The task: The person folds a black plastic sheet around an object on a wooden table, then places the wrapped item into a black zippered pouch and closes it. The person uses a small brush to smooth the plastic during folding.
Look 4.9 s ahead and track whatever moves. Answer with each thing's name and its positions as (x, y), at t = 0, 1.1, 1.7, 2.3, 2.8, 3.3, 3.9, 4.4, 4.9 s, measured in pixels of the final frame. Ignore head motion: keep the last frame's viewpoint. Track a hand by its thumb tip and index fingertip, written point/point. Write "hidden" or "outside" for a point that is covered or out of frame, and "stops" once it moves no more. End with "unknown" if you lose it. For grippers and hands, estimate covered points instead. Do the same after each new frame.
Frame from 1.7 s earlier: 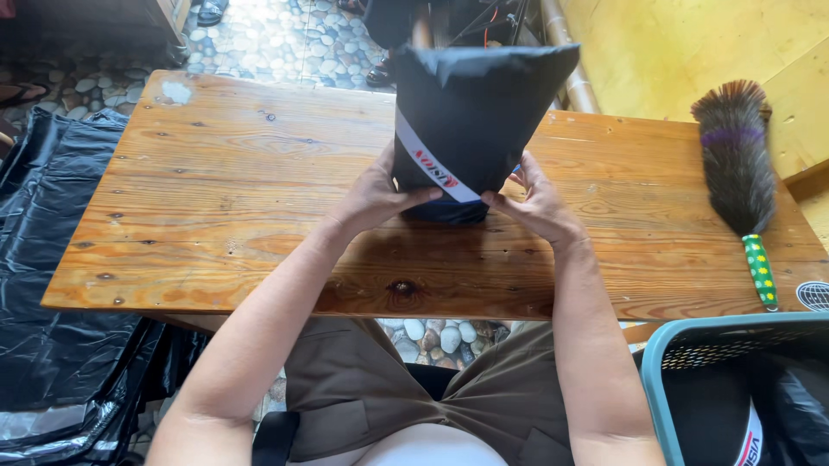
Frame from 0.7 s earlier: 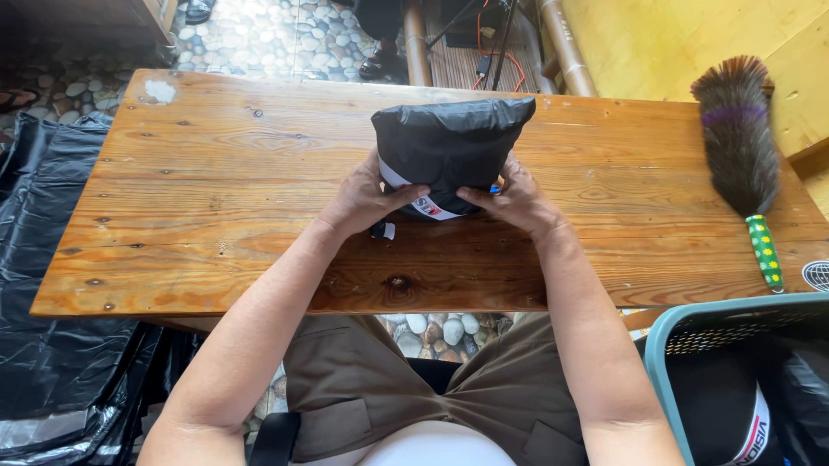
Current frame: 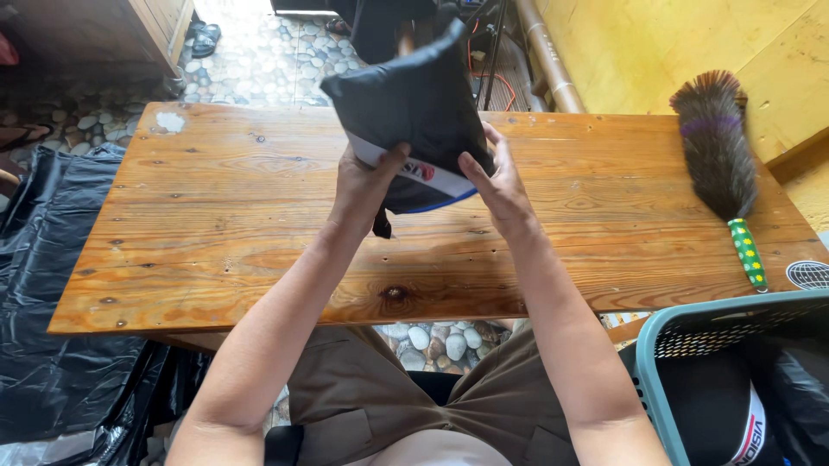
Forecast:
black zippered pouch with white logo stripe: (412, 127) (461, 211) (444, 206) stops
left hand: (409, 150)/(392, 140) (450, 199)/(454, 173) (435, 163)/(432, 163) (438, 185)/(429, 164) (441, 176)/(430, 167) (439, 178)/(432, 163) (444, 175)/(434, 171) (446, 176)/(434, 171) (426, 179)/(422, 148)
right hand: (455, 155)/(472, 124) (473, 206)/(469, 174) (457, 177)/(461, 167) (457, 174)/(460, 169) (457, 186)/(456, 164) (458, 178)/(459, 162) (459, 180)/(457, 165) (449, 180)/(443, 158) (452, 180)/(450, 166)

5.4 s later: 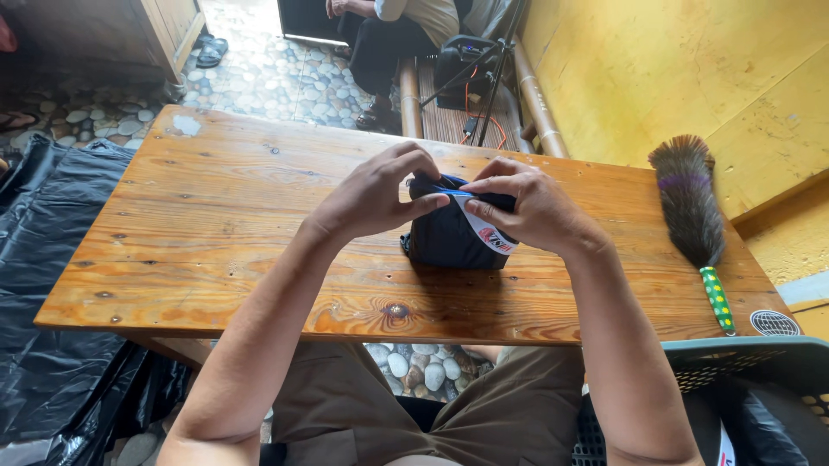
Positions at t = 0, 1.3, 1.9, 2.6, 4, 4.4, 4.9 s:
left hand: (443, 201)/(439, 179) (447, 192)/(431, 189) (447, 194)/(433, 160) (448, 185)/(446, 173) (452, 197)/(446, 167) (454, 189)/(450, 176) (447, 189)/(438, 167)
right hand: (465, 208)/(463, 195) (465, 197)/(465, 172) (468, 200)/(464, 183) (467, 196)/(462, 176) (463, 196)/(462, 184) (462, 193)/(463, 181) (461, 196)/(460, 178)

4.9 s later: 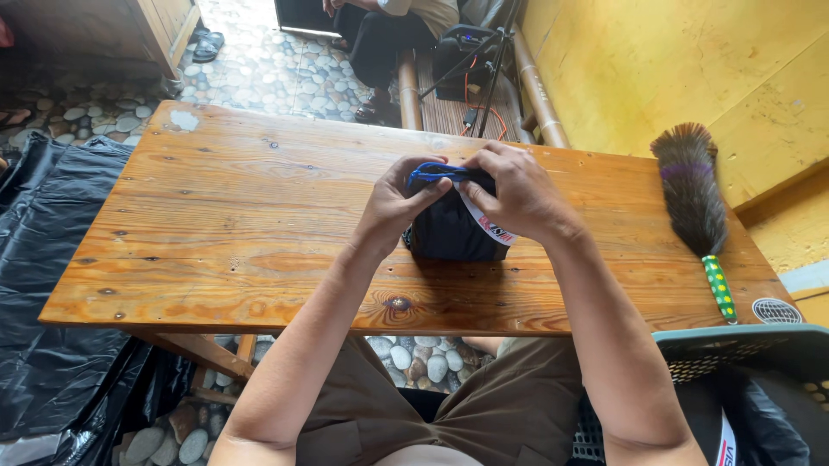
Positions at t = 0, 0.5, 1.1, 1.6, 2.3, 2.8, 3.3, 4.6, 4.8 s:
black zippered pouch with white logo stripe: (457, 221) (457, 222) (456, 223) (455, 233) (452, 239) (448, 241) (446, 233) (461, 226) (461, 228)
left hand: (449, 182)/(440, 160) (452, 176)/(446, 165) (451, 181)/(446, 169) (446, 182)/(447, 172) (441, 189)/(438, 188) (438, 184)/(439, 178) (445, 190)/(442, 174) (483, 202)/(485, 180) (481, 205)/(481, 179)
right hand: (464, 189)/(462, 170) (466, 187)/(464, 175) (466, 187)/(464, 163) (414, 187)/(404, 178) (404, 175)/(408, 167) (407, 171)/(407, 171) (440, 161)/(428, 147) (491, 201)/(489, 187) (499, 205)/(498, 179)

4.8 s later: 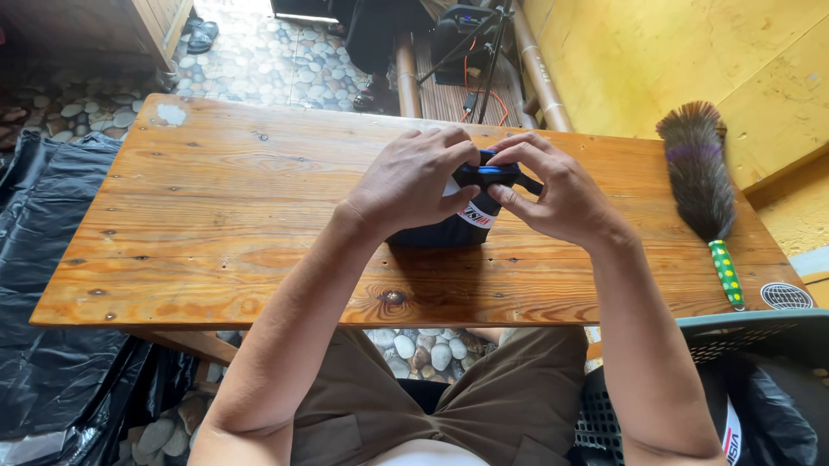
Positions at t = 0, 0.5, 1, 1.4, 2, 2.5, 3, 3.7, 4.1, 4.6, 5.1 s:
black zippered pouch with white logo stripe: (453, 217) (455, 215) (456, 215) (454, 212) (453, 211) (450, 210) stops
left hand: (474, 193)/(473, 166) (469, 189)/(473, 166) (472, 185)/(478, 156) (474, 185)/(464, 147) (468, 167)/(464, 155) (461, 171)/(464, 153) (455, 170)/(464, 154) (435, 154)/(447, 149) (441, 149)/(453, 149) (472, 147)/(500, 150) (502, 132)/(503, 92)
right hand: (492, 193)/(490, 165) (493, 189)/(492, 160) (483, 180)/(483, 163) (485, 187)/(486, 170) (485, 182)/(482, 158) (482, 179)/(482, 156) (474, 178)/(477, 154) (476, 180)/(480, 162) (474, 179)/(480, 162) (470, 183)/(477, 161) (480, 171)/(483, 161)

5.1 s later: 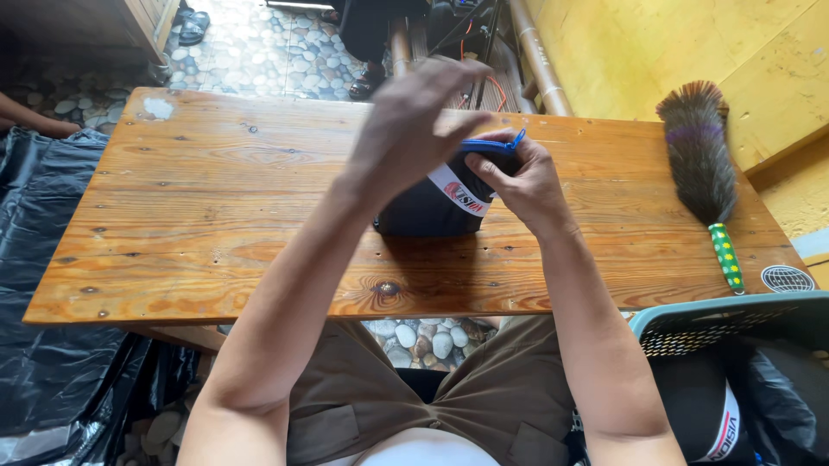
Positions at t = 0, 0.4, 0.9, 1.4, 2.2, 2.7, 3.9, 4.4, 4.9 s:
black zippered pouch with white logo stripe: (439, 193) (433, 166) (464, 151) (453, 165) (448, 176) (455, 184) (436, 173) (434, 169) (444, 168)
feather duster with green dotted handle: (702, 171) (702, 171) (702, 171) (702, 171) (702, 171) (702, 171) (461, 176) (508, 160) (683, 175)
left hand: (491, 117)/(490, 75) (423, 161)/(408, 138) (411, 138)/(406, 115) (425, 113)/(417, 131) (423, 119)/(417, 139) (430, 127)/(422, 146) (348, 111)/(389, 124) (344, 117)/(395, 131) (418, 140)/(403, 129)
right hand: (471, 158)/(474, 148) (481, 148)/(487, 134) (487, 153)/(507, 140) (477, 151)/(490, 140) (486, 142)/(490, 152) (494, 138)/(497, 151) (557, 244)/(536, 214) (568, 253)/(554, 221) (717, 232)/(725, 221)

